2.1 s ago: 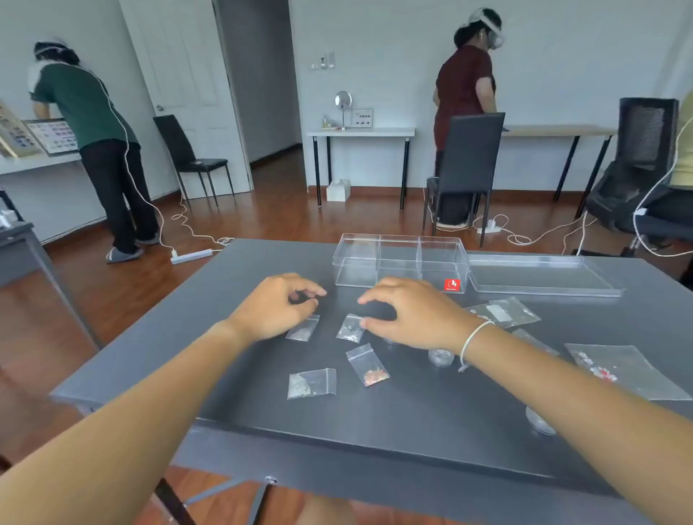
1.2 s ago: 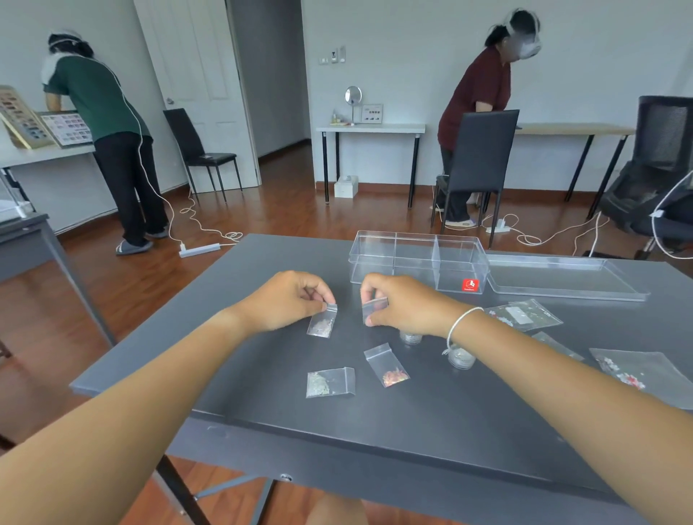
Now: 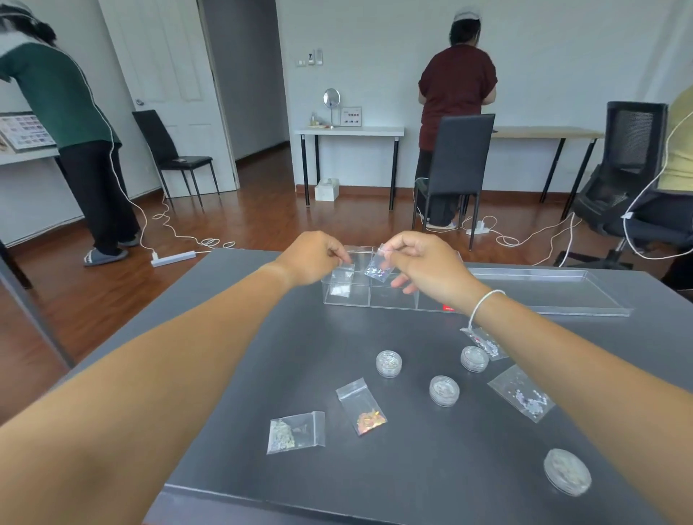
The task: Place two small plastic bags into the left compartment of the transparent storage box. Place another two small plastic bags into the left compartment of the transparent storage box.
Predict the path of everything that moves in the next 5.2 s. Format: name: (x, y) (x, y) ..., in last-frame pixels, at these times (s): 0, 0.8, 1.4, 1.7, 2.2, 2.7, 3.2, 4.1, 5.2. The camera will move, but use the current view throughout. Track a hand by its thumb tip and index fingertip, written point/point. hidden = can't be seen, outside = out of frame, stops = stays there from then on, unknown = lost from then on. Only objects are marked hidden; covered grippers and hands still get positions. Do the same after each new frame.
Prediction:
small zip bag of silvery glitter: (342, 280) (341, 296) hidden hidden hidden hidden hidden hidden hidden
small zip bag of silver sequins: (379, 267) (347, 271) (346, 293) (346, 293) (346, 293) (346, 293) (346, 293) (346, 293) hidden
small zip bag of pale green sequins: (297, 432) (297, 432) (297, 432) (297, 432) (304, 427) (306, 421) (320, 306) (342, 273) (341, 295)
small zip bag of orange sequins: (362, 406) (362, 406) (362, 406) (362, 406) (360, 405) (372, 413) (374, 300) (377, 247) (350, 291)
left hand: (336, 258)/(349, 263) (315, 295)/(329, 294) (318, 391)/(331, 387) (315, 420)/(330, 402) (317, 440)/(332, 414) (312, 412)/(321, 408) (316, 289)/(321, 290) (335, 258)/(342, 264) (331, 276)/(331, 262)
right hand: (387, 250)/(379, 255) (359, 253)/(342, 260) (367, 264)/(351, 275) (354, 260)/(338, 262) (342, 406)/(331, 386) (349, 391)/(351, 399) (375, 279)/(374, 279) (387, 231)/(381, 231) (364, 254)/(350, 254)

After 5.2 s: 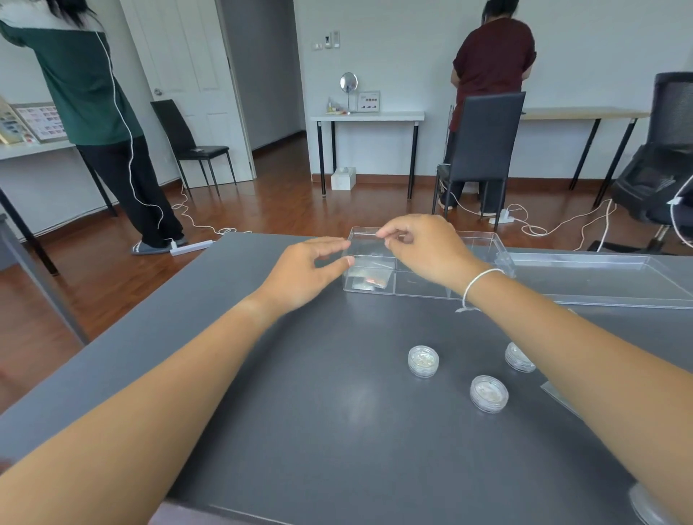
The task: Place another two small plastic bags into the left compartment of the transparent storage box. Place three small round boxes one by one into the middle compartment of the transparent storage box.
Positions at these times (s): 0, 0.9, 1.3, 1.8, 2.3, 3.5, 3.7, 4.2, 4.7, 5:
small round clear box: (649, 508) (649, 508) (649, 508) outside outside (555, 330) (513, 275) (428, 237) (429, 262) (431, 269)
small round clear box: (488, 393) (488, 393) (488, 393) (489, 393) (501, 398) (467, 368) (451, 344) (414, 278) (406, 252) (400, 243)
left hand: (352, 260)/(352, 245) (397, 269)/(401, 241) (498, 382)/(504, 347) (494, 406)/(500, 373) (501, 412)/(511, 385) (467, 377)/(482, 362) (449, 352)/(471, 339) (414, 285)/(426, 269) (409, 257)/(420, 245) (406, 246)/(414, 237)
right hand: (389, 235)/(373, 235) (445, 237)/(427, 236) (570, 338)/(551, 331) outside outside (542, 348)/(529, 326) (496, 284)/(487, 270) (422, 248)/(411, 243) (424, 262)/(422, 258) (427, 249)/(424, 253)

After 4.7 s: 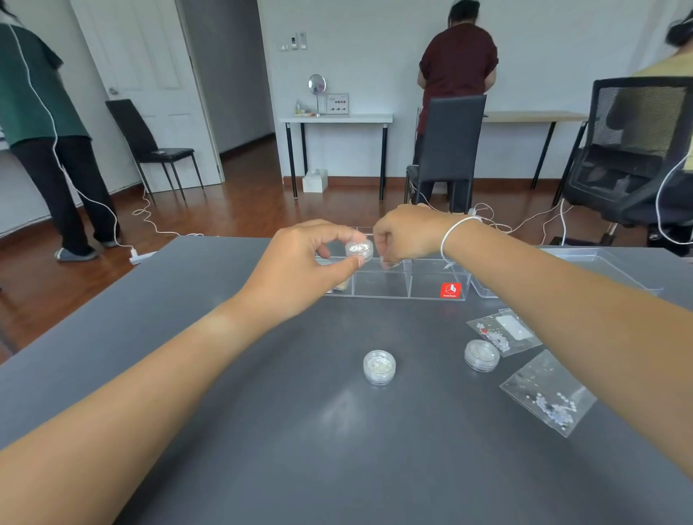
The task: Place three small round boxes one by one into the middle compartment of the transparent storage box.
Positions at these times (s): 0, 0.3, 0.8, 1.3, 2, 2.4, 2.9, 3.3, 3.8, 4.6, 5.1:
small round clear box: (358, 250) (352, 241) (367, 235) (377, 251) (372, 260) stops
small round clear box: (379, 367) (379, 367) (379, 367) (379, 367) (379, 367) (379, 367) (379, 367) (381, 363) (377, 255) (371, 275) (369, 278)
small round clear box: (482, 355) (482, 355) (482, 355) (482, 355) (482, 355) (482, 355) (482, 355) (476, 353) (462, 310) (459, 299) (456, 294)
left hand: (363, 256)/(374, 242) (360, 244)/(367, 234) (378, 235)/(375, 231) (380, 253)/(384, 248) (377, 258)/(378, 252) (381, 239)/(387, 232) (393, 386)/(401, 343) (391, 381)/(408, 353) (387, 262)/(399, 241) (381, 277)/(382, 269) (373, 232)/(377, 223)
right hand: (384, 260)/(383, 257) (387, 247)/(384, 251) (422, 279)/(425, 280) (438, 268)/(420, 267) (437, 269)/(420, 266) (438, 270)/(420, 262) (457, 355)/(451, 331) (464, 375)/(457, 353) (449, 327)/(445, 307) (448, 314)/(446, 294) (446, 308)/(444, 285)

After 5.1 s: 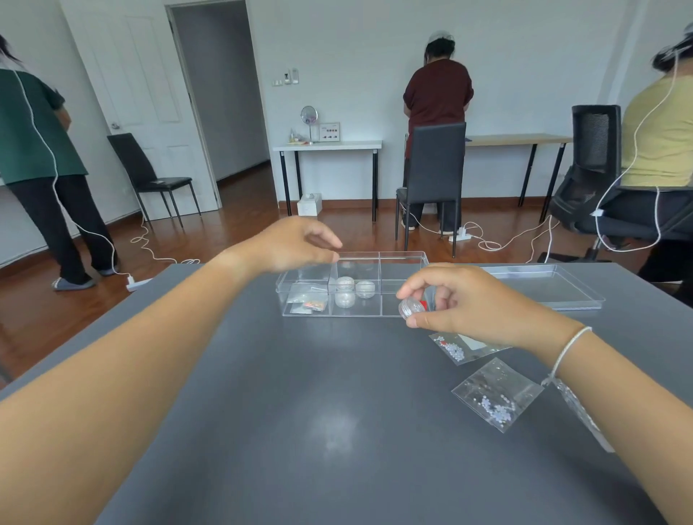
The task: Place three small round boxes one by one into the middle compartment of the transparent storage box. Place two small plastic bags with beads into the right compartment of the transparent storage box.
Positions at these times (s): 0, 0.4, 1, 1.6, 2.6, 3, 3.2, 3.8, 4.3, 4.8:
small round clear box: (412, 310) (370, 262) (364, 293) (370, 304) stops
clear bag of red and white beads: (585, 417) (585, 417) (585, 417) (585, 417) (585, 417) (585, 417) (623, 410) (569, 344) (490, 271) (410, 260)
clear bag of lavender and white beads: (498, 394) (498, 394) (498, 394) (498, 394) (498, 394) (498, 394) (506, 393) (483, 396) (442, 367) (366, 261)
left hand: (343, 257)/(345, 249) (296, 286)/(295, 260) (290, 289)/(292, 266) (290, 289)/(294, 267) (403, 309)/(417, 293) (507, 381)/(532, 369) (504, 381)/(532, 370) (503, 390)/(507, 380) (460, 340)/(457, 344) (378, 234)/(376, 236)
right hand: (402, 322)/(398, 302) (361, 272)/(360, 256) (347, 300)/(363, 291) (352, 295)/(366, 294) (540, 359)/(541, 357) (570, 407)/(559, 382) (573, 403)/(572, 383) (559, 309)/(558, 300) (506, 242)/(519, 237) (432, 239)/(432, 232)

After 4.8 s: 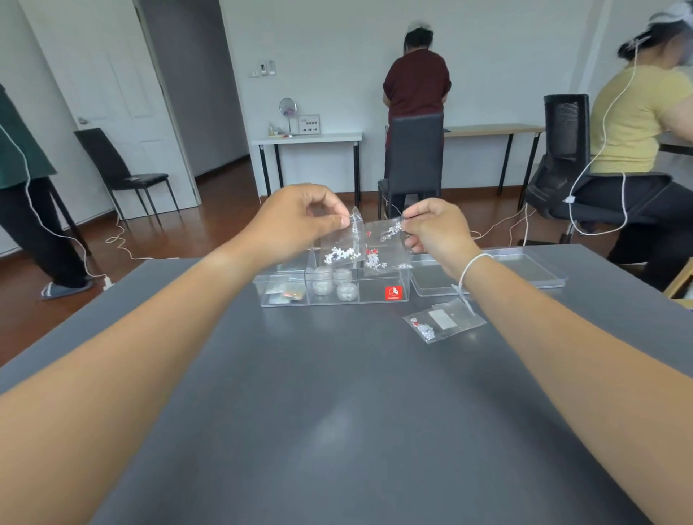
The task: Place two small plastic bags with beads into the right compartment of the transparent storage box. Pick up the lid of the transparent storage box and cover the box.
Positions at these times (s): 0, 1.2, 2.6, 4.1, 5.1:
clear bag of red and white beads: (384, 247) (380, 284) hidden hidden hidden
clear bag of lavender and white beads: (338, 247) (382, 268) (380, 277) hidden hidden
clear bead bag with white label: (444, 320) (444, 322) (389, 225) (375, 270) (375, 270)
transparent rectangular storage box lid: (487, 271) (487, 271) (487, 271) (482, 269) (424, 141)
left hand: (349, 220)/(348, 222) (384, 246)/(385, 247) (271, 279)/(271, 258) (271, 280)/(270, 260) (275, 279)/(273, 253)
right hand: (405, 226)/(404, 218) (429, 310)/(423, 300) (397, 221)/(407, 218) (434, 298)/(433, 292) (459, 154)/(464, 148)

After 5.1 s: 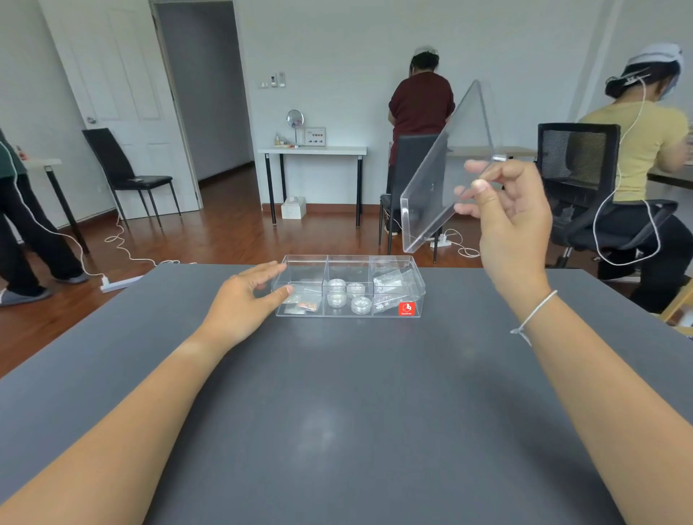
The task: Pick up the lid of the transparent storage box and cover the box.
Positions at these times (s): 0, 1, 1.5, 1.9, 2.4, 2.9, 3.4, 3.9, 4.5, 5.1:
transparent rectangular storage box lid: (446, 167) (354, 209) (343, 218) (344, 230) (347, 253) (347, 261) stops
left hand: (291, 289)/(289, 263) (299, 268)/(275, 240) (286, 262)/(256, 228) (284, 260)/(261, 231) (291, 269)/(274, 249) (293, 266)/(282, 253) (295, 270)/(282, 259) (294, 280)/(278, 262) (293, 293)/(283, 257) (293, 291)/(286, 265)
right hand: (480, 182)/(487, 178) (408, 225)/(414, 228) (410, 240)/(425, 206) (413, 257)/(425, 226) (411, 266)/(418, 248) (410, 271)/(415, 262) (410, 271)/(417, 262) (410, 279)/(412, 269) (403, 286)/(423, 262) (402, 290)/(407, 268)

